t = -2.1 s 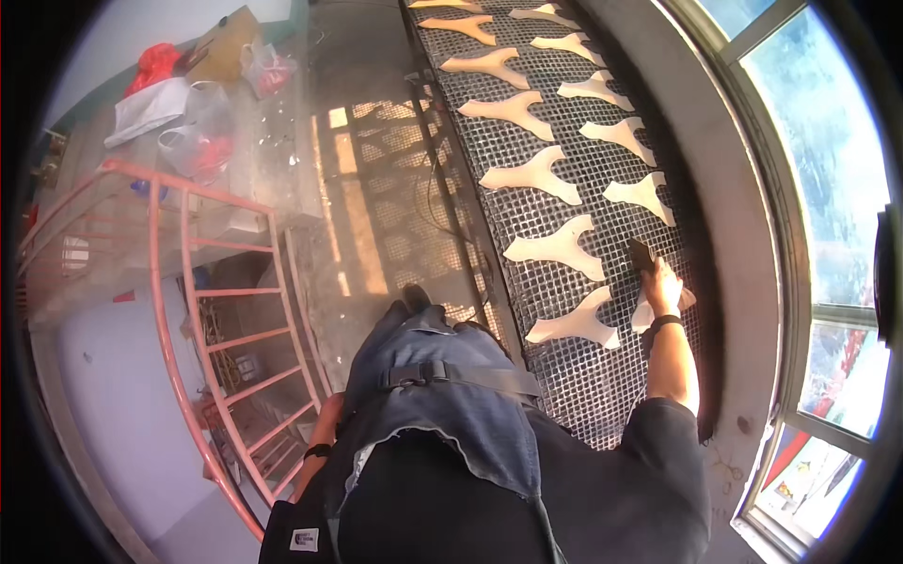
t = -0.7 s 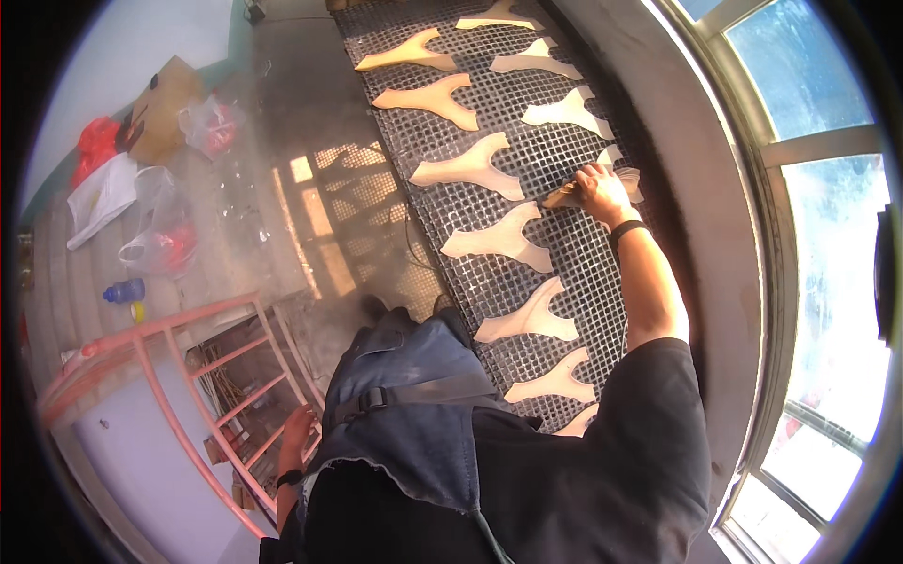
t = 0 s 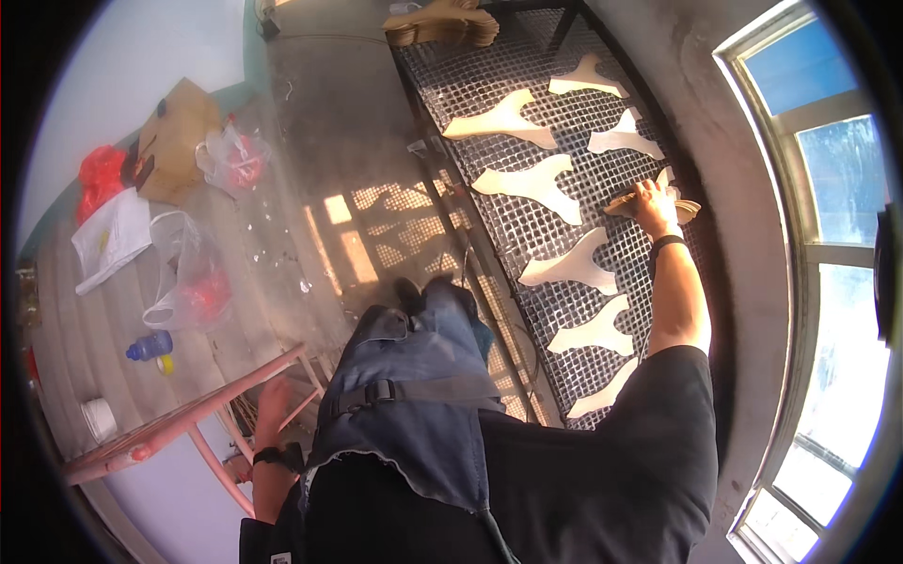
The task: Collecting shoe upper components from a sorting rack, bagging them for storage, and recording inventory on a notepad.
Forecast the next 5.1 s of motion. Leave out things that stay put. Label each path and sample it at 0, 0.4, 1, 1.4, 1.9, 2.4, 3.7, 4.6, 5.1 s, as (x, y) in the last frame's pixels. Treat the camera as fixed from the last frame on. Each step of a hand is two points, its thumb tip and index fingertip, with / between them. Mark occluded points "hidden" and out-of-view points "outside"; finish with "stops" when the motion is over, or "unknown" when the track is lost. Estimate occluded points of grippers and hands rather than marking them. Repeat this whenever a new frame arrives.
small stack of Y-shaped shoe uppers: (655, 206) (648, 171) (596, 90) (606, 103) (490, 135) (424, 97) (460, 20) hidden hidden
thick stack of Y-shaped shoe uppers: (443, 23) (443, 23) (443, 23) (443, 23) (443, 23) (443, 23) (443, 23) (457, 2) outside
left hand: (282, 384)/(285, 375) (292, 336)/(297, 330) (293, 281)/(297, 277) (295, 279)/(301, 274) (291, 175)/(296, 171) (279, 170)/(286, 170) (415, 44)/(448, 2) (442, 38)/(464, 3) (323, 74)/(329, 72)
right hand: (645, 206)/(638, 189) (633, 169)/(626, 155) (584, 99)/(575, 80) (590, 111)/(591, 92) (462, 135)/(471, 133) (387, 106)/(429, 102) (475, 41)/(487, 21) (499, 47)/(506, 22) (550, 71)/(562, 70)

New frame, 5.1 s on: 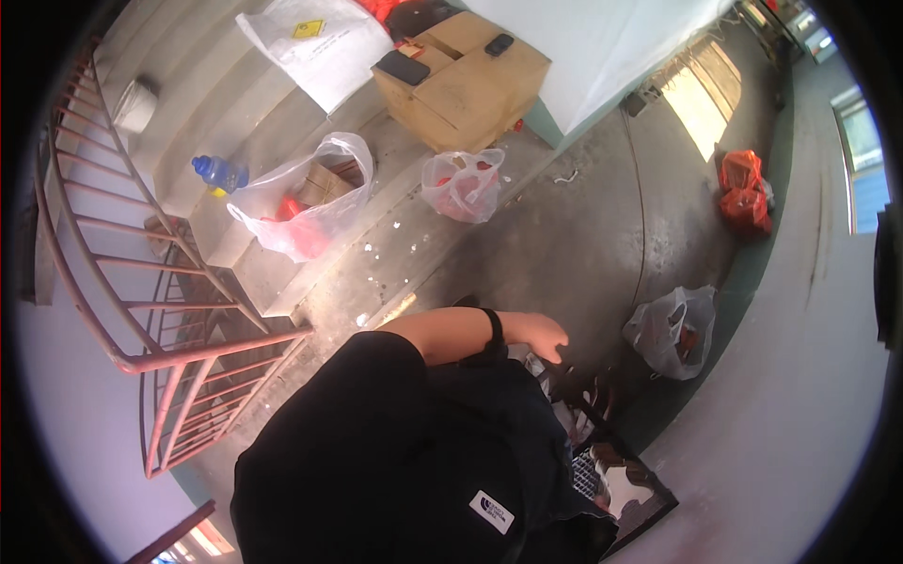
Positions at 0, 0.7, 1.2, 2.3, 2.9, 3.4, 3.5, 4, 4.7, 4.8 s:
thick stack of Y-shaped shoe uppers: (621, 482) (621, 482) (621, 482) (621, 482) (635, 474) (653, 474) (666, 466) (435, 324) (259, 190) (258, 194)
white plastic bag: (303, 200) (303, 200) (287, 198) hidden hidden (538, 359) (538, 359) (538, 359) (246, 192) (248, 193)
left hand: (551, 358)/(558, 340) (338, 254)/(326, 233) (289, 263)/(287, 256) (619, 398)/(609, 393) (621, 429)/(602, 428) (633, 479)/(634, 438) (634, 468)/(646, 419) (457, 340)/(425, 231) (238, 228)/(227, 227) (237, 231)/(228, 226)
right hand: (596, 484)/(601, 484) (569, 403)/(571, 400) (572, 352)/(571, 350) (576, 478)/(565, 456) (611, 463)/(606, 437) (615, 466)/(612, 446) (614, 459)/(622, 440) (470, 355)/(478, 306) (285, 198)/(287, 208) (281, 198)/(285, 210)

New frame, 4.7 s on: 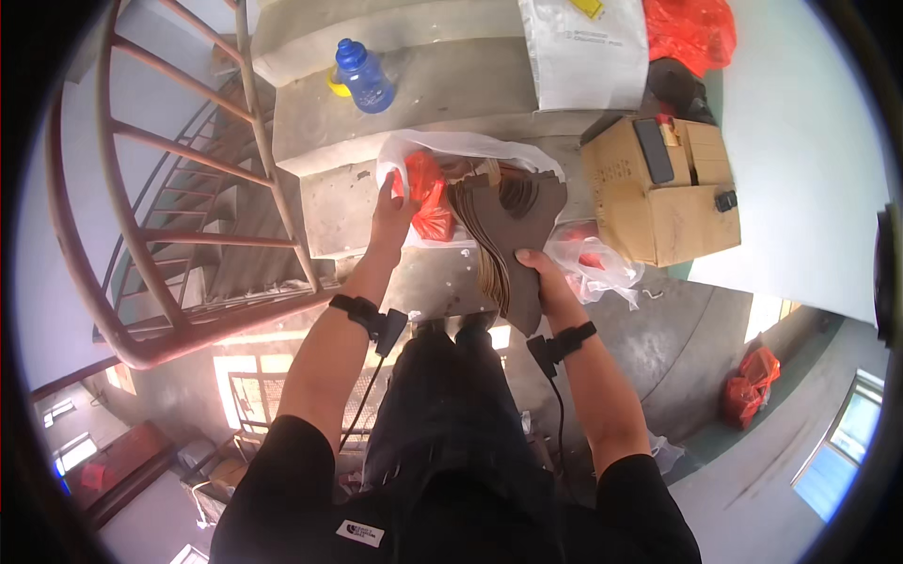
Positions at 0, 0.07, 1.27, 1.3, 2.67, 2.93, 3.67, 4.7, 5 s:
thick stack of Y-shaped shoe uppers: (511, 233) (495, 224) (427, 188) (426, 188) (414, 167) (414, 167) hidden hidden hidden
white plastic bag: (459, 183) (459, 185) (452, 178) (452, 178) (460, 204) stops
left hand: (411, 205)/(387, 181) (409, 209)/(391, 182) (358, 194)/(367, 161) (360, 194)/(368, 162) (356, 317)/(362, 308) (444, 286)/(454, 276) (514, 431)/(520, 428) (491, 533)/(482, 544) (495, 529)/(487, 541)
right hand: (520, 256)/(499, 249) (508, 241)/(488, 242) (421, 185)/(426, 189) (421, 184)/(427, 190) (552, 445)/(553, 437) (433, 500)/(430, 496) (374, 494)/(375, 488) (368, 489)/(367, 481) (346, 445)/(347, 437)

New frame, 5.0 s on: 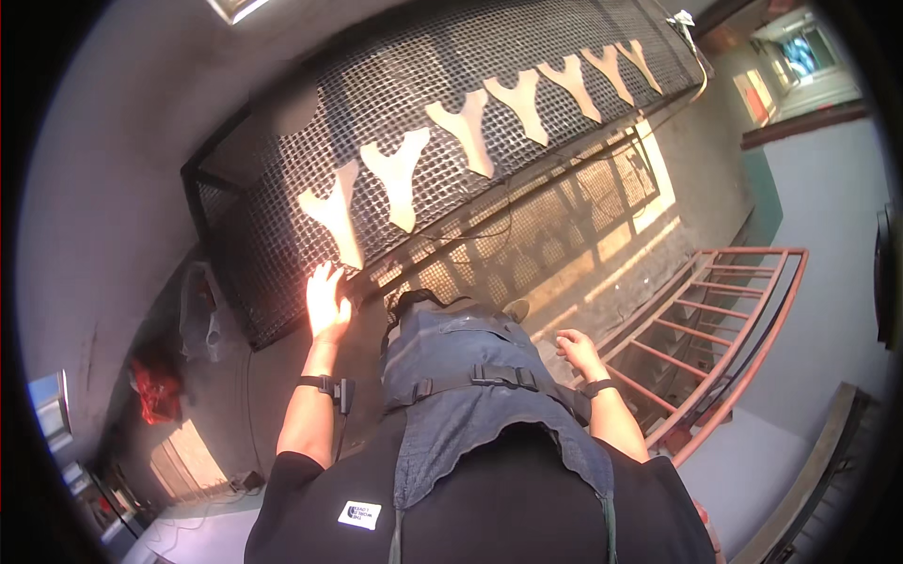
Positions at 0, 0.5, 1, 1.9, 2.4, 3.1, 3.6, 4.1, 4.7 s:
bunch of Y-shaped shoe uppers: (638, 61) (638, 61) (638, 61) (638, 61) (637, 62) (603, 71) (571, 84) (509, 112) (396, 176)
left hand: (344, 298)/(340, 270) (412, 298)/(402, 281) (549, 232)/(545, 225) (559, 238)/(546, 238) (657, 236)/(644, 237) (670, 290)/(659, 291) (675, 281)/(665, 283) (658, 283)/(647, 289) (631, 326)/(621, 330)
right hand: (559, 339)/(558, 334) (602, 372)/(596, 373) (628, 344)/(621, 345) (673, 107)/(666, 99) (646, 80)/(639, 79) (607, 89)/(597, 87) (566, 102)/(561, 102) (502, 130)/(494, 130) (408, 194)/(388, 195)

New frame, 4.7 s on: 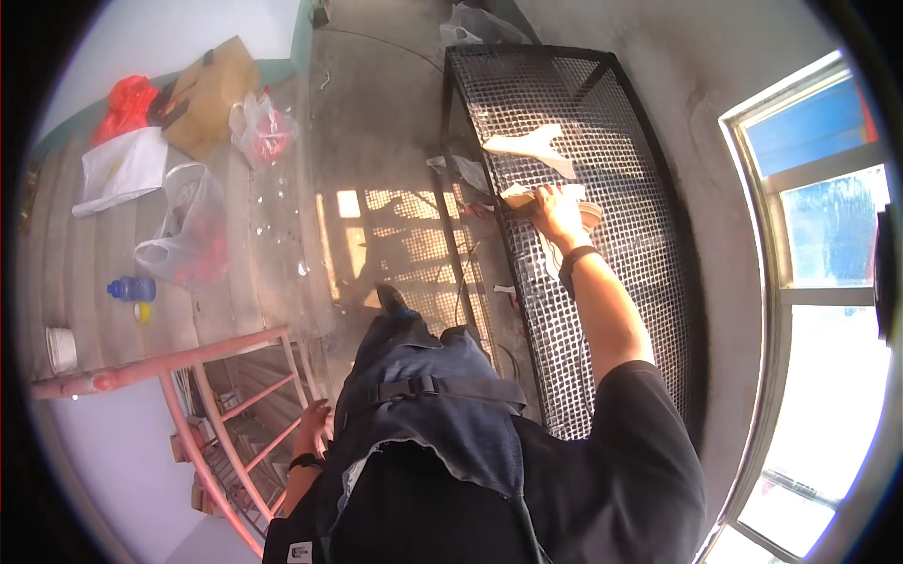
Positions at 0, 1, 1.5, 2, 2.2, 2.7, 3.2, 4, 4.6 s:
white plastic bag: (186, 228) (186, 228) (186, 228) (186, 228) (186, 228) (186, 228) (186, 228) (164, 230) (175, 246)
bunch of Y-shaped shoe uppers: (550, 210) (525, 152) (300, 89) (185, 107) (199, 119) (189, 147) (182, 188) (174, 233) hidden
left hand: (328, 407)/(326, 397) (311, 274)/(310, 269) (280, 105)/(314, 102) (191, 113)/(195, 99) (198, 112)/(202, 108) (187, 179)/(193, 185) (165, 236)/(163, 266) (137, 248)/(134, 273) (142, 219)/(133, 233)
right hand: (531, 217)/(536, 198) (505, 160)/(511, 140) (311, 107)/(292, 109) (227, 86)/(223, 82) (213, 113)/(213, 118) (195, 139)/(195, 148) (189, 184)/(191, 191) (183, 228)/(181, 232) (148, 206)/(147, 208)

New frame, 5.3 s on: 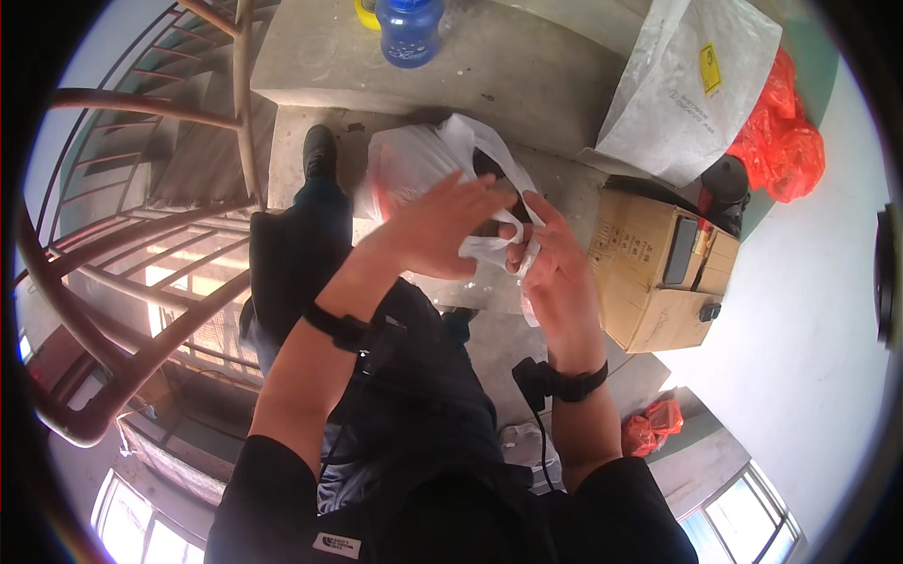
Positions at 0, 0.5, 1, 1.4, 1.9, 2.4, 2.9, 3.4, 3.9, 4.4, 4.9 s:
white plastic bag: (444, 176) (444, 180) (444, 185) (445, 184) (438, 176) (453, 196) (449, 186) (436, 179) (449, 180) stops
left hand: (480, 241)/(512, 200) (484, 212)/(494, 201) (491, 191)/(498, 210) (477, 233)/(485, 229) (484, 229)/(487, 221) (444, 253)/(432, 248) (426, 211)/(422, 221) (479, 204)/(485, 193) (479, 213)/(480, 199) (475, 198)/(470, 189) (463, 181)/(463, 173)
right hand: (546, 234)/(527, 200) (504, 256)/(487, 240) (518, 229)/(518, 227) (522, 232)/(512, 234) (498, 178)/(488, 196) (532, 150)/(529, 163) (518, 168)/(514, 171) (501, 193)/(497, 202) (493, 180)/(476, 176) (495, 201)/(496, 198) (477, 181)/(467, 181)

